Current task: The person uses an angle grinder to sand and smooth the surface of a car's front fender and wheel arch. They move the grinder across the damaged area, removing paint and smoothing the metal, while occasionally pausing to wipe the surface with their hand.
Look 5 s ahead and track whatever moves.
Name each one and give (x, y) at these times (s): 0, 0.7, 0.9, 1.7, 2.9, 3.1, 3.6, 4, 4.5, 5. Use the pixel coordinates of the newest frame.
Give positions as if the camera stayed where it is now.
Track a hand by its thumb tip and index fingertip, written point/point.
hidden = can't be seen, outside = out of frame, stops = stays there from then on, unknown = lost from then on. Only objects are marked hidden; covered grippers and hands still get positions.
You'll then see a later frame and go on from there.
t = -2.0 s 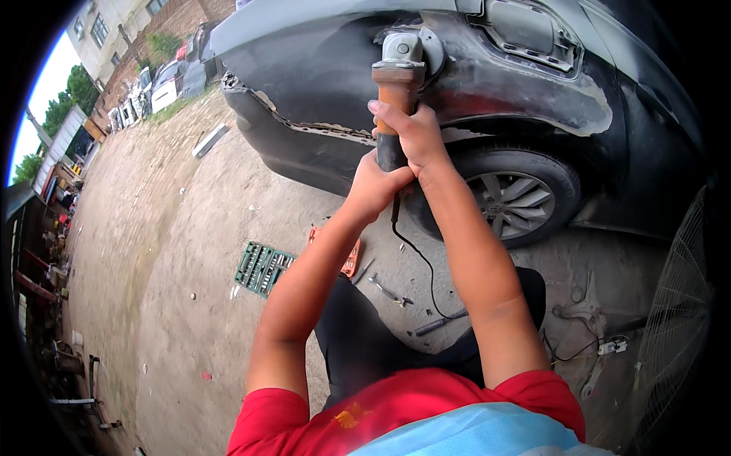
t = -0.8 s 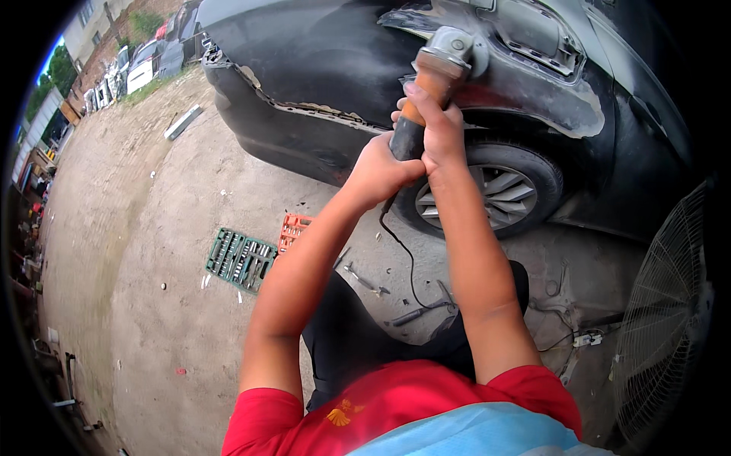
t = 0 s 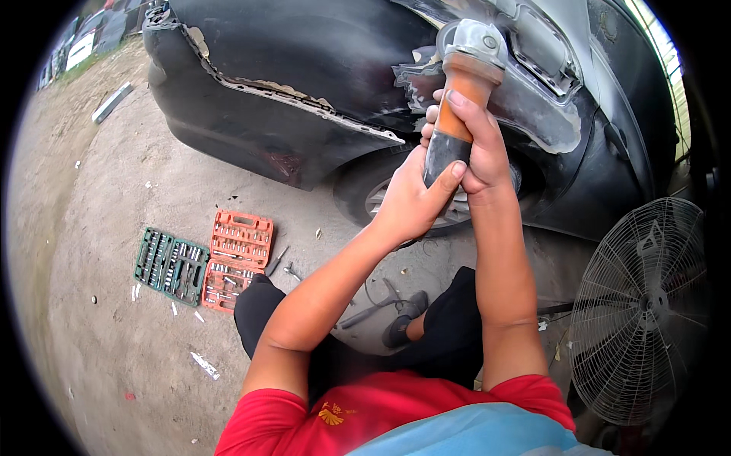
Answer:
orange and black angle grinder: (464, 100) (470, 89) (483, 110) (476, 108) (478, 94) (468, 88) (478, 122) (455, 120) (470, 130) (462, 104)
left hand: (464, 169)/(449, 166) (474, 155)/(463, 155) (478, 167)/(465, 163) (472, 170)/(463, 165) (475, 153)/(465, 154) (468, 152)/(459, 152) (462, 182)/(455, 168) (451, 183)/(445, 172) (458, 187)/(449, 179) (458, 170)/(452, 167)
right hand: (456, 97)/(438, 97) (465, 86)/(449, 89) (471, 100)/(455, 99) (462, 103)/(450, 103) (456, 93)/(454, 93) (449, 92)/(446, 93) (451, 122)/(448, 119) (434, 125)/(434, 122) (444, 129)/(443, 126) (443, 112)/(441, 109)

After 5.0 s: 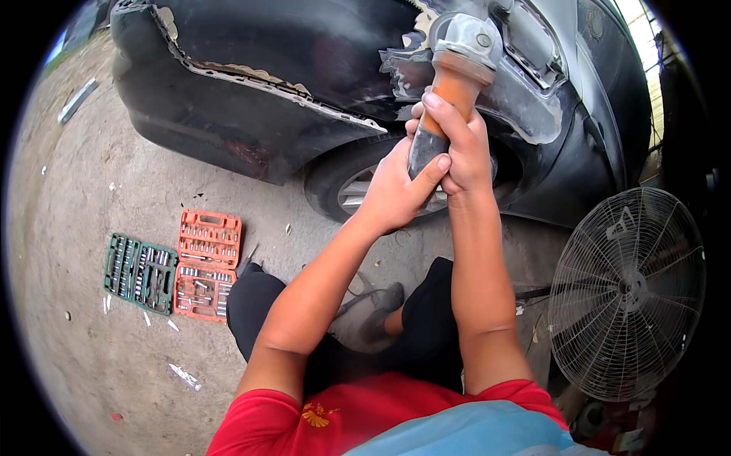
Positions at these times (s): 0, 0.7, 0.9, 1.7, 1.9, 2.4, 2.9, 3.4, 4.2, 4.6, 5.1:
orange and black angle grinder: (452, 93) (440, 84) (457, 98) (438, 87) (471, 129) (437, 94) (431, 47) (431, 97) (472, 187) (482, 195) (465, 186)
left hand: (449, 161)/(438, 158) (440, 148)/(433, 144) (451, 157)/(438, 151) (444, 158)/(435, 151) (459, 186)/(445, 171) (433, 157)/(421, 157) (413, 102)/(403, 125) (428, 163)/(419, 165) (454, 238)/(428, 209) (452, 249)/(437, 218) (440, 245)/(424, 218)
right hand: (434, 100)/(430, 97) (419, 86)/(418, 88) (439, 95)/(430, 93) (426, 99)/(421, 96) (453, 133)/(444, 128) (424, 99)/(412, 95) (409, 40)/(393, 49) (411, 107)/(403, 106) (457, 201)/(453, 179) (465, 204)/(467, 192) (446, 196)/(447, 190)

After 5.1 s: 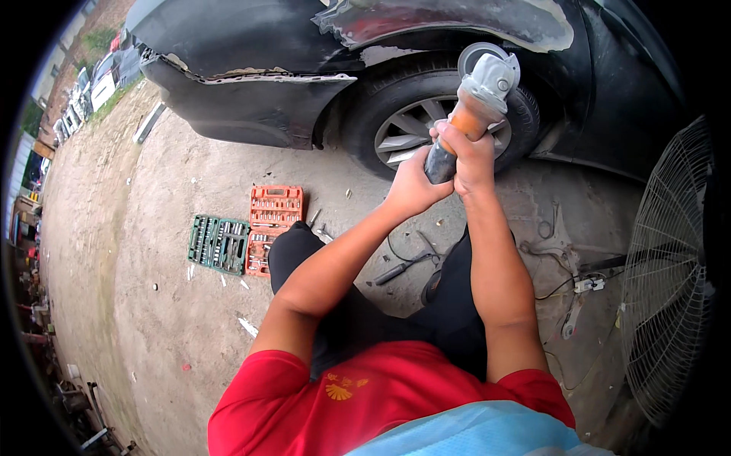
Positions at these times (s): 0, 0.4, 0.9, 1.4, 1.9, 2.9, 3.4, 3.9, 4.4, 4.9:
orange and black angle grinder: (471, 115) (411, 94) (517, 97) (428, 76) (529, 100) (489, 97) (503, 95) (556, 137) (571, 154) (568, 151)
left hand: (457, 185)/(440, 159) (438, 163)/(425, 148) (501, 161)/(477, 133) (466, 148)/(451, 134) (508, 158)/(490, 135) (494, 157)/(470, 136) (495, 157)/(470, 131) (442, 102)/(402, 58) (481, 88)/(472, 46) (478, 81)/(457, 31)
right hand: (440, 127)/(446, 122) (391, 117)/(408, 102) (500, 94)/(497, 97) (411, 100)/(427, 87) (511, 95)/(507, 98) (470, 106)/(471, 102) (485, 92)/(482, 95) (556, 124)/(549, 119) (576, 143)/(566, 131) (572, 143)/(561, 128)

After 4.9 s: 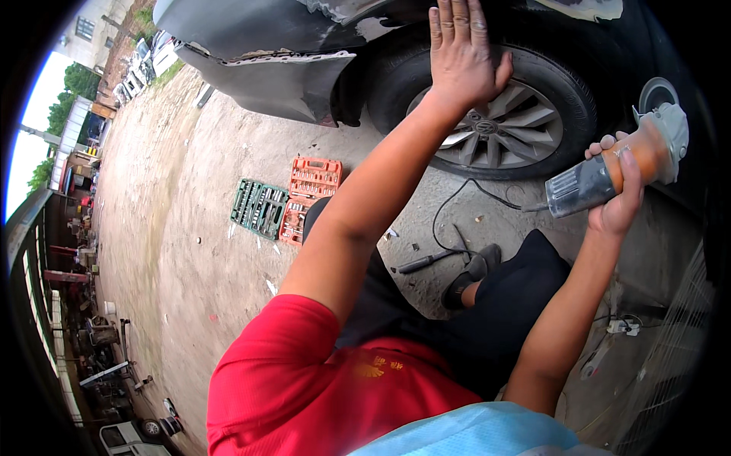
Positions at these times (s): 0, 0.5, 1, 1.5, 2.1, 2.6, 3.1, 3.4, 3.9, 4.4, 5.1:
orange and black angle grinder: (623, 164) (620, 165) (619, 172) (631, 178) (632, 182) (640, 210) (629, 197) (620, 202) (583, 198) (602, 198) (607, 170)
left hand: (512, 58)/outside outside (542, 8)/outside (485, 86)/(467, 33) (466, 10)/(471, 12) (497, 15)/(499, 16) (599, 230)/(590, 209) (572, 242)/(570, 213) (532, 239)/(531, 204) (571, 238)/(569, 221) (589, 220)/(583, 209)
right hand: (627, 153)/(617, 130) (627, 158)/(613, 130) (632, 166)/(616, 138) (645, 172)/(633, 145) (640, 173)/(631, 150) (658, 198)/(645, 183) (642, 187)/(632, 188) (618, 183)/(616, 184) (569, 177)/(572, 183) (581, 187)/(585, 189) (578, 167)/(593, 168)

